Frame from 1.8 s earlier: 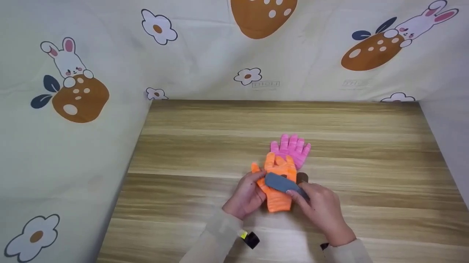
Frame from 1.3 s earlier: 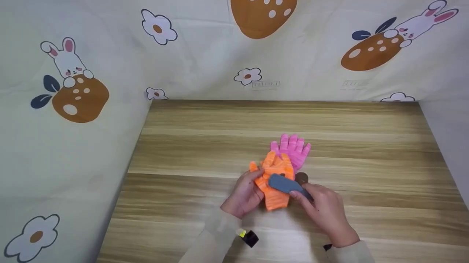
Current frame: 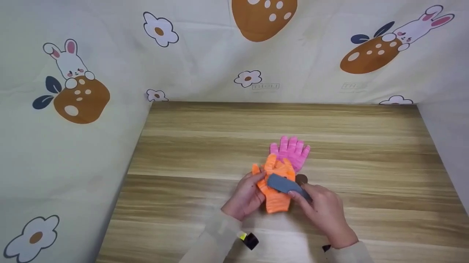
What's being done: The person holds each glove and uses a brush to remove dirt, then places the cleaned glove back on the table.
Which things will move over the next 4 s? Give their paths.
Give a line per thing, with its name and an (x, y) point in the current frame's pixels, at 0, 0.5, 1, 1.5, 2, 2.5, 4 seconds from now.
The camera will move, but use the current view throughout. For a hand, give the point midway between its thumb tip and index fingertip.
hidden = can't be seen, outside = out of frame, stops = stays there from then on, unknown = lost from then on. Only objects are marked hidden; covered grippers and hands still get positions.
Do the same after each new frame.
gray-blue cleaning brush: (289, 187) (293, 188) (286, 186) (291, 187) (298, 188) (295, 187) (301, 190)
right hand: (292, 198) (296, 198) (289, 194) (294, 198) (299, 197) (297, 196) (302, 198)

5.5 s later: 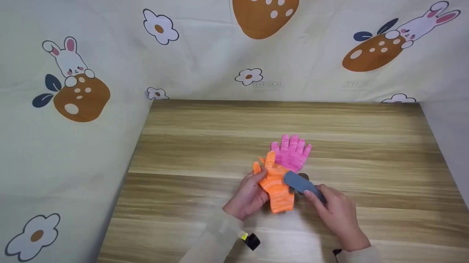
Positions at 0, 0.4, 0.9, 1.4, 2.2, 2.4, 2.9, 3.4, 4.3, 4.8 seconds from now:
orange knit glove: (278, 183) (279, 182) (275, 182) (275, 183) (278, 187) (280, 187) (284, 185) (286, 190) (283, 187) (277, 182)
gray-blue cleaning brush: (305, 187) (316, 188) (318, 186) (314, 185) (298, 182) (291, 181) (274, 181) (277, 177) (284, 176) (290, 177)
left hand: (267, 168) (267, 168) (264, 168) (266, 171) (269, 173) (267, 174) (268, 170) (276, 177) (284, 181) (276, 179)
right hand: (306, 195) (317, 196) (320, 195) (316, 193) (297, 195) (291, 195) (277, 196) (281, 192) (286, 189) (291, 190)

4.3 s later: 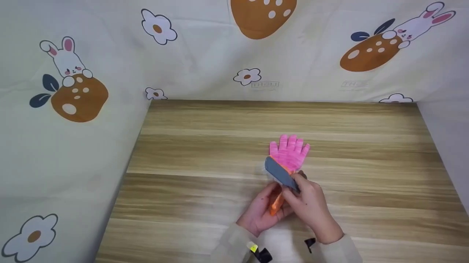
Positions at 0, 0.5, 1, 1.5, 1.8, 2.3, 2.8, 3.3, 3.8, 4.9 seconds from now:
gray-blue cleaning brush: (282, 175) (288, 176) (293, 176) (293, 180) (293, 181) (284, 186) (283, 190) (288, 191) (292, 186) (287, 191)
left hand: (282, 181) (275, 179) (273, 177) (272, 178) (269, 176) (266, 170) stops
right hand: (284, 189) (289, 190) (291, 190) (292, 192) (291, 192) (286, 194) (286, 199) (290, 201) (291, 194) (290, 202)

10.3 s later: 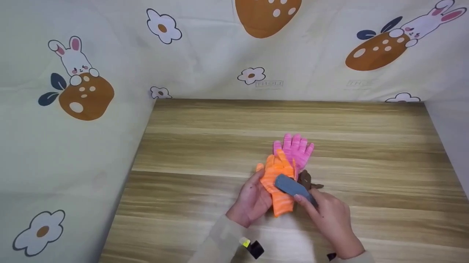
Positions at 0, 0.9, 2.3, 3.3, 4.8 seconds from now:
left hand: (268, 169) (265, 167) (270, 173) (278, 177) (272, 176)

